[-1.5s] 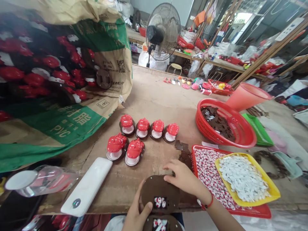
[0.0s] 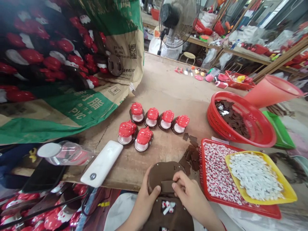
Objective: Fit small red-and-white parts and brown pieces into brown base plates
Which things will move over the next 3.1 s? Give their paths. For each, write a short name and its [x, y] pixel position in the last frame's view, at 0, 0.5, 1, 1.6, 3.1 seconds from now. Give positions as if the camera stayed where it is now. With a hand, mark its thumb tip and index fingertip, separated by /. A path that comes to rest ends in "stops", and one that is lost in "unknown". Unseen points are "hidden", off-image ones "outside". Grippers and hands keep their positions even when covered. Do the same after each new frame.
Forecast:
stack of brown oval base plates: [167, 197] [166, 198] [161, 188] [159, 174] [165, 176]
small brown cover piece: [166, 171] [165, 172] [159, 160] [155, 149] [163, 151]
small brown cover piece: [167, 187] [167, 189] [160, 175] [157, 161] [164, 164]
small brown cover piece: hidden hidden hidden [189, 150] [166, 180]
left hand: [160, 183]/[154, 166] [160, 183]/[155, 165] [151, 170]/[145, 159] [149, 159]/[143, 148] [158, 162]/[150, 147]
right hand: [175, 183]/[175, 185] [170, 184]/[172, 175] [188, 154]/[188, 152] [194, 154]/[188, 149] [173, 179]/[168, 180]

